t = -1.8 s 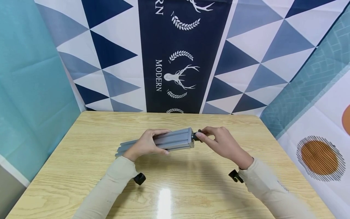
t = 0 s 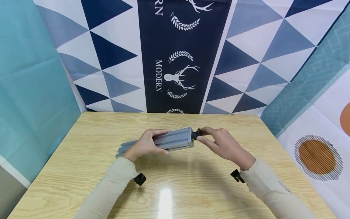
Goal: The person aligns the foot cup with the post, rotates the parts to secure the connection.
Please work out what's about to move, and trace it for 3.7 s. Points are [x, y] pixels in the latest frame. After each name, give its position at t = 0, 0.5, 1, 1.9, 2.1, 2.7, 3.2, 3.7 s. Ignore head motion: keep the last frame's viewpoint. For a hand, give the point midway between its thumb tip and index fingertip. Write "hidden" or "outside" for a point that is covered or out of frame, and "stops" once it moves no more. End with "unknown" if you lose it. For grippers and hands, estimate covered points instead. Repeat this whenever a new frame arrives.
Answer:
silver aluminum profile post: [157, 142] [157, 143] [158, 143] [158, 143] [158, 143] [159, 143] [174, 140] [177, 146]
black threaded foot cup: [197, 134] [198, 135] [197, 135] [197, 135] [197, 135] [198, 135] [209, 132] [215, 144]
left hand: [176, 142] [176, 142] [176, 143] [177, 143] [177, 143] [178, 142] [162, 145] [162, 147]
right hand: [203, 135] [202, 134] [203, 135] [203, 135] [203, 135] [202, 133] [215, 130] [220, 146]

